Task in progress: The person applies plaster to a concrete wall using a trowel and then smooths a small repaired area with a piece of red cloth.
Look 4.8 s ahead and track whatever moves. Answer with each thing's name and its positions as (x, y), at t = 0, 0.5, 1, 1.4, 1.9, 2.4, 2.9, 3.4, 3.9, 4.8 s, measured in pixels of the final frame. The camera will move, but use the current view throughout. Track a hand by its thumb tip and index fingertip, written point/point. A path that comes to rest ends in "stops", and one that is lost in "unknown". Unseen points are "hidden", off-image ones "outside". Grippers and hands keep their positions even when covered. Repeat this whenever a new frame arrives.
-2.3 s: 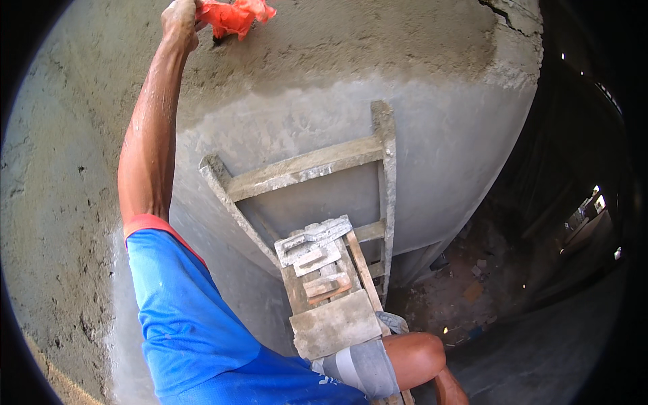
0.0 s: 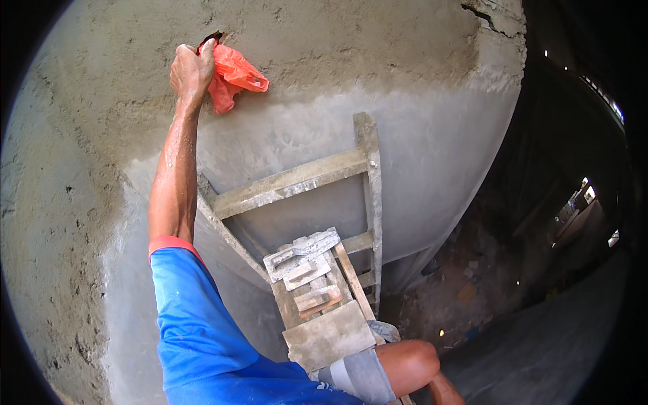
red plastic bag (cloth-like): (232, 74) (233, 74) (209, 75) (233, 71) (236, 68) (246, 57) stops
pointed metal trowel: hidden hidden hidden (385, 326) (385, 326) (413, 199) (362, 155) (279, 96) (187, 47) (202, 23)
left hand: (209, 46)/(196, 57) (211, 49)/(206, 58) (194, 55)/(192, 62) (206, 49)/(204, 63) (206, 50)/(208, 65) (238, 56)/(231, 58) (244, 60)/(235, 58) stops

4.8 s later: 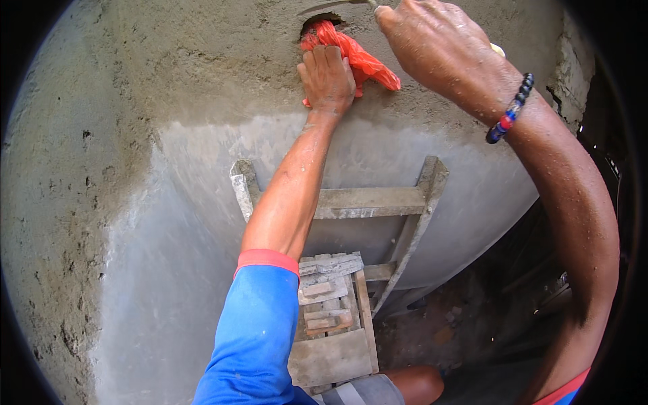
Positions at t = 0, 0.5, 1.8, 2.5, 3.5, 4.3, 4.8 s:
red plastic bag (cloth-like): (351, 55) (354, 56) (330, 37) (352, 54) (341, 45) (341, 70) (327, 62)
pointed metal trowel: (356, 3) (383, 11) (363, 21) (379, 17) (342, 29) (536, 246) (511, 303)
left hand: (347, 61)/(337, 54) (347, 61)/(338, 54) (346, 62)/(338, 54) (350, 59)/(336, 52) (354, 59)/(337, 43) (330, 32)/(305, 27) (305, 8)/(288, 8)
right hand: (407, 52)/(415, 48) (424, 60)/(433, 59) (380, 73)/(383, 72) (423, 71)/(430, 74) (366, 75)/(368, 73) (533, 294)/(541, 287) (502, 342)/(509, 336)

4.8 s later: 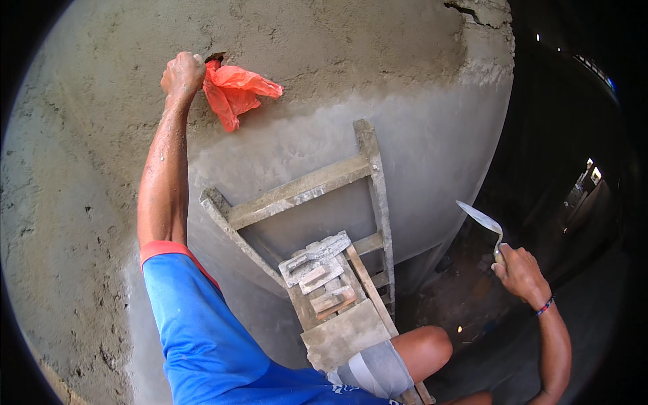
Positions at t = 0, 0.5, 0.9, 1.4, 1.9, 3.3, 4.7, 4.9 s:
red plastic bag (cloth-like): (233, 89) (235, 92) (237, 93) (239, 90) (247, 84) (200, 75) (204, 66) (200, 66)
pointed metal trowel: (491, 225) (486, 254) (486, 260) (476, 256) (457, 262) (437, 285) (434, 298) (432, 298)
left hand: (196, 59)/(187, 63) (210, 69)/(205, 72) (211, 74)/(206, 78) (212, 76)/(206, 82) (226, 73)/(221, 80) (187, 93)/(191, 85) (192, 86)/(201, 75) (191, 85)/(194, 77)
right hand: (498, 268)/(505, 259) (489, 291)/(496, 285) (488, 295)/(494, 290) (478, 292)/(485, 286) (461, 295)/(467, 288) (440, 314)/(447, 308) (437, 326)/(443, 320) (435, 326)/(441, 319)

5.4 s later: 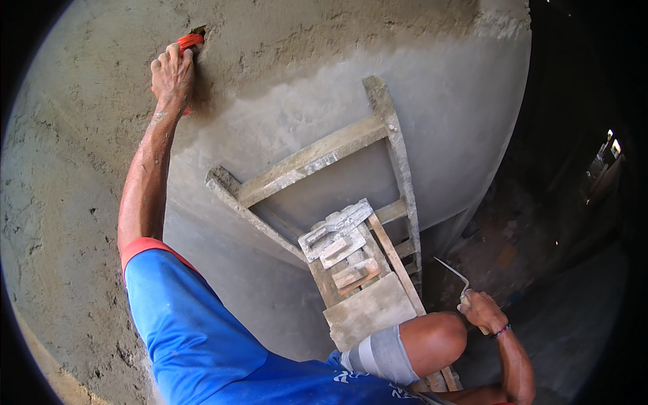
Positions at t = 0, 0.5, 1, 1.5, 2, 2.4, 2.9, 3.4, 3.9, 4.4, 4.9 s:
red plastic bag (cloth-like): (189, 43) (182, 49) (184, 71) (213, 66) (227, 57) (195, 46) (203, 40) (200, 45) (198, 44) (202, 40) (197, 46)
pointed metal trowel: (460, 276) (459, 279) (458, 279) (453, 279) (456, 281) (455, 284) (450, 281) (448, 284) (443, 283) stops
left hand: (183, 64)/(182, 57) (168, 67)/(182, 48) (168, 58)/(168, 50) (262, 70)/(265, 62) (231, 62)/(227, 67) (186, 47)/(174, 43) (211, 55)/(213, 42) (190, 47)/(185, 45) (195, 65)/(195, 47) (194, 39)/(184, 37) (206, 67)/(198, 53)
right hand: (462, 307)/(468, 300) (460, 309)/(466, 301) (460, 309)/(466, 302) (455, 309)/(461, 302) (457, 310)/(463, 302) (456, 312)/(461, 304) (451, 311)/(457, 303) (450, 312)/(455, 306) (447, 310)/(452, 305) stops

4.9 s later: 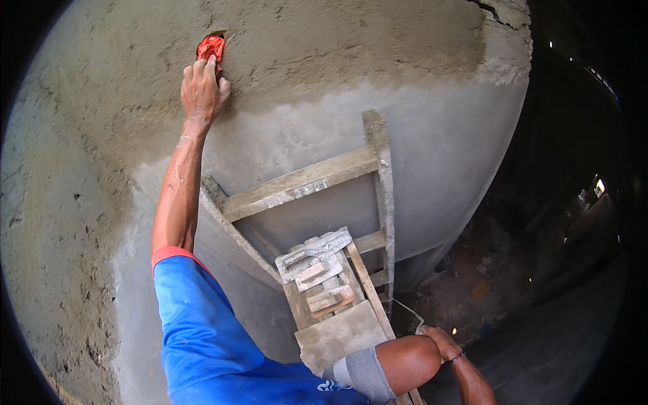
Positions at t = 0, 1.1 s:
red plastic bag (cloth-like): (211, 49) (193, 50)
left hand: (215, 72)/(210, 57) (193, 60)/(187, 52)
right hand: (420, 336)/(423, 337) (412, 348)/(414, 345)

